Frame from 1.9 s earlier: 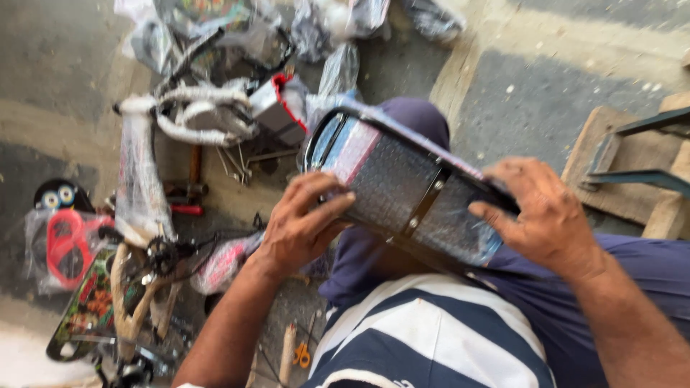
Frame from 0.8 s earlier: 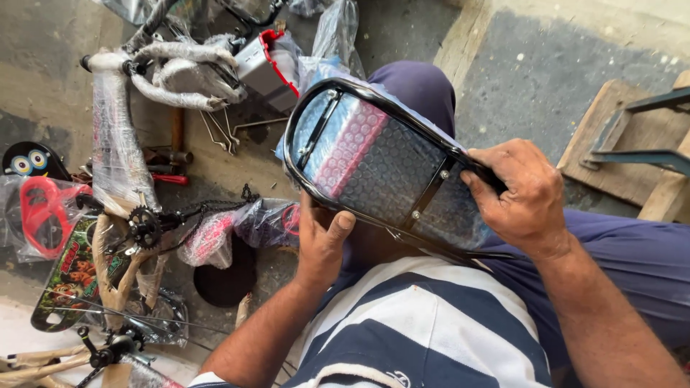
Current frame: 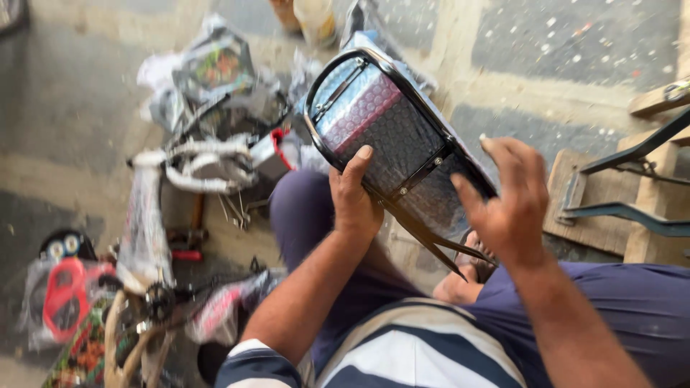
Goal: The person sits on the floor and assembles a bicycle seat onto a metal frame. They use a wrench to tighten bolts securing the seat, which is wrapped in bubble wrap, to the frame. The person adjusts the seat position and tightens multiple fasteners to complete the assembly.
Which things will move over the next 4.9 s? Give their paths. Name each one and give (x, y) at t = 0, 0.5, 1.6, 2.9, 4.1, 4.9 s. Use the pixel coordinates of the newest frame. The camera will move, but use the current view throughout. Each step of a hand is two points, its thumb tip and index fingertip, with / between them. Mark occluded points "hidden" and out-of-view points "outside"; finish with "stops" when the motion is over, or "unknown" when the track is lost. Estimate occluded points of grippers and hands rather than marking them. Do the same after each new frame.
bubble-wrapped seat on black metal carrier frame: (390, 140) (403, 83) (365, 92) (401, 75) (411, 85) (411, 89)
small silver wrench: hidden (403, 205) hidden (446, 166) (462, 174) (443, 181)
left hand: (365, 153)/(358, 127) (407, 121)/(380, 98) (375, 122)/(347, 115) (413, 117)/(392, 112) (418, 118)/(396, 120) (415, 119)/(398, 118)
right hand: (458, 176)/(480, 157) (413, 151)/(417, 162) (400, 242)/(401, 242) (454, 171)/(454, 168) (482, 185)/(474, 175) (470, 189)/(460, 181)

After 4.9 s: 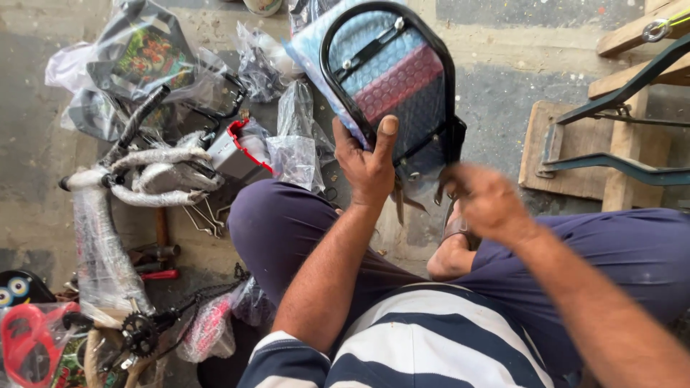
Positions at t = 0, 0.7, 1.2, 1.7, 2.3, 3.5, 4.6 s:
bubble-wrapped seat on black metal carrier frame: (379, 86) (390, 86) (382, 88) (392, 85) (388, 87) (402, 110) (396, 96)
small silver wrench: (428, 175) (412, 181) (507, 121) hidden hidden (439, 178) (456, 166)
left hand: (392, 122)/(370, 120) (400, 121)/(376, 120) (397, 124)/(372, 123) (401, 126)/(376, 120) (398, 125)/(375, 127) (371, 117)/(362, 108) (401, 132)/(377, 132)
right hand: (458, 181)/(446, 173) (422, 190)/(415, 189) (532, 167)/(519, 140) (448, 164)/(442, 160) (448, 167)/(448, 164) (451, 180)/(451, 185) (468, 173)/(475, 170)

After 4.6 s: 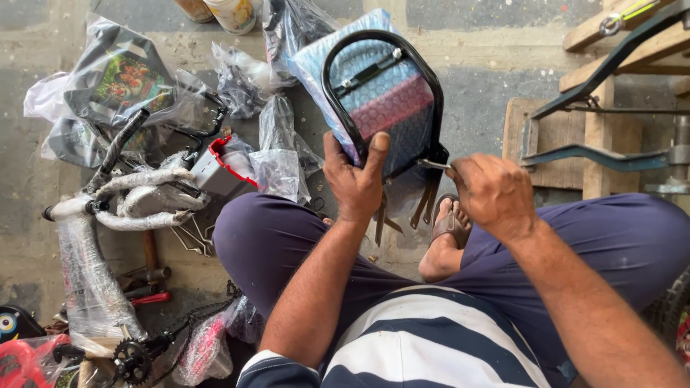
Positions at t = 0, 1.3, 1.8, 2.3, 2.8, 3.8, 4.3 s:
bubble-wrapped seat on black metal carrier frame: (375, 102) (396, 107) (392, 108) (392, 108) (369, 114) (366, 99) (375, 102)
small silver wrench: (440, 166) (446, 145) (442, 145) (441, 146) (453, 177) (447, 164) (440, 161)
left hand: (382, 136)/(360, 138) (416, 170)/(383, 142) (412, 170)/(379, 144) (413, 172)/(380, 145) (366, 126)/(349, 134) (371, 121)/(353, 131) (380, 121)/(358, 131)
right hand: (451, 172)/(458, 168) (422, 156)/(415, 152) (425, 148)/(425, 155) (425, 152)/(422, 156) (462, 185)/(457, 177) (460, 172)/(457, 165) (461, 164)/(456, 159)

